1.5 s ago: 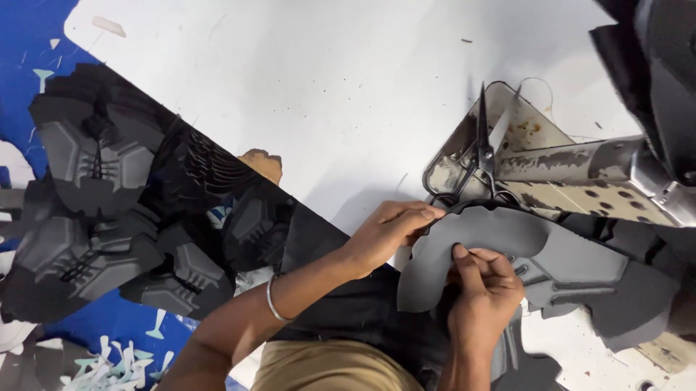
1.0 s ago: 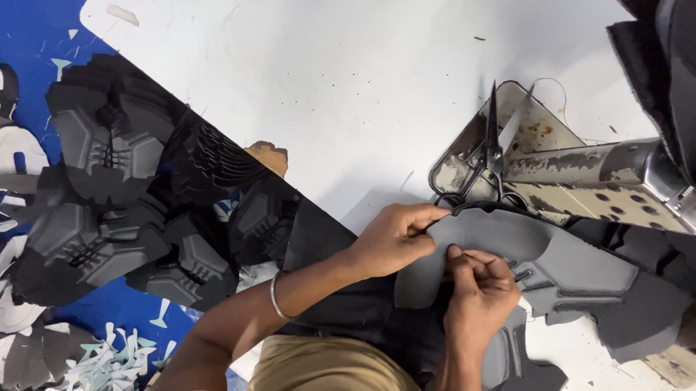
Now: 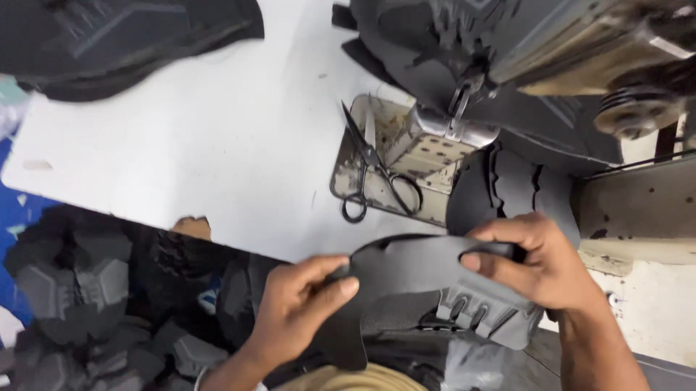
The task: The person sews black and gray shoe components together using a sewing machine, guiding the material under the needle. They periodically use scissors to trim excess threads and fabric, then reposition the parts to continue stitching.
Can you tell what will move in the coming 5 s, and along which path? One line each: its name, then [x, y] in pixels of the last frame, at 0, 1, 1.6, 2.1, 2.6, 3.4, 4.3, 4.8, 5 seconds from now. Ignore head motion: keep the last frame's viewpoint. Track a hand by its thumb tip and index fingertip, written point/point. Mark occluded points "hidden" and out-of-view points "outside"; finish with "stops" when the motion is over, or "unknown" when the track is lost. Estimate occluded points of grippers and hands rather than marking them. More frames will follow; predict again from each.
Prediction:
shoe upper with gray toe overlay: [424, 291] [447, 302] [423, 261] [417, 181] [413, 175] [415, 159] [464, 146] [454, 142] [454, 142]
black metal scissors: [371, 160] [371, 160] [371, 160] [371, 160] [371, 160] [371, 160] [371, 160] [371, 160] [365, 178]
black shoe upper with gray stripes: [440, 54] [440, 54] [440, 54] [440, 54] [440, 54] [440, 54] [440, 54] [359, 66] [358, 78]
left hand: [350, 285]/[349, 266] [398, 298]/[395, 276] [401, 245]/[432, 220] [397, 147]/[422, 130] [392, 139]/[417, 126] [402, 129]/[417, 109] [419, 134]/[420, 108] [356, 136]/[297, 71] [323, 143]/[314, 139]
right hand: [469, 266]/[469, 259] [498, 287]/[494, 267] [466, 239]/[466, 228] [498, 125]/[508, 110] [488, 122]/[497, 109] [502, 179]/[532, 141] [528, 212]/[460, 157] [393, 232]/[425, 206] [340, 221]/[370, 175]

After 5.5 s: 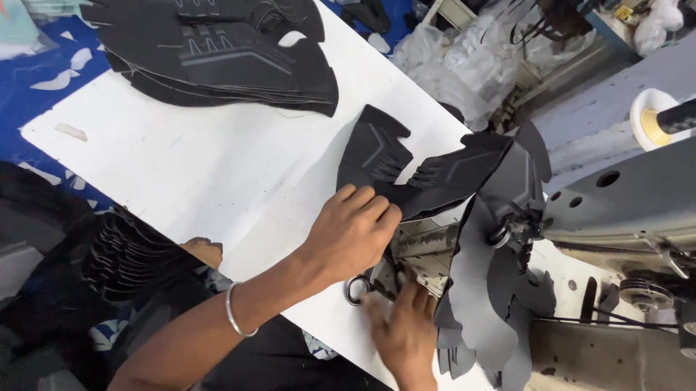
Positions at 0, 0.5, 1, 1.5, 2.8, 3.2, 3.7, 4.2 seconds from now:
shoe upper with gray toe overlay: [500, 277] [500, 277] [500, 277] [494, 280] [497, 265] stops
black metal scissors: [375, 277] [418, 264] [397, 251] [403, 230] stops
black shoe upper with gray stripes: [411, 190] [408, 186] [456, 85] hidden hidden hidden hidden hidden
left hand: [377, 224]/[384, 219] [379, 225]/[390, 215] [445, 181]/[451, 128] [463, 275]/[471, 259] [467, 276]/[464, 257] [464, 267]/[462, 248] [452, 270]/[474, 241] [473, 266]/[475, 262]
right hand: [369, 300]/[410, 272] [385, 297]/[405, 270] [372, 281]/[396, 254] [478, 320]/[509, 262] [510, 308]/[488, 254] [493, 320]/[492, 260] [475, 326]/[491, 263] [490, 332]/[489, 264]

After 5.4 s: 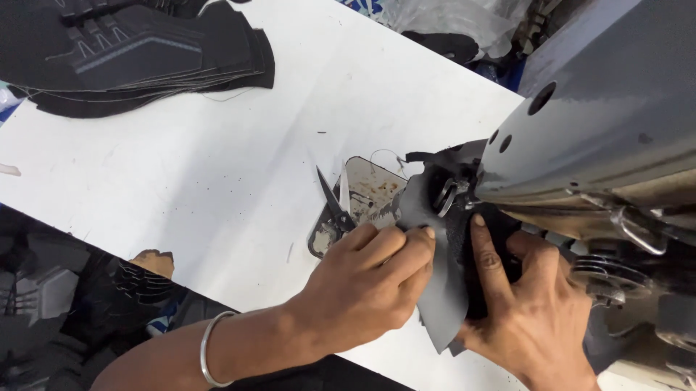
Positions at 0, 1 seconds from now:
right hand: [465, 316]/[477, 220] [429, 294]/[482, 227]

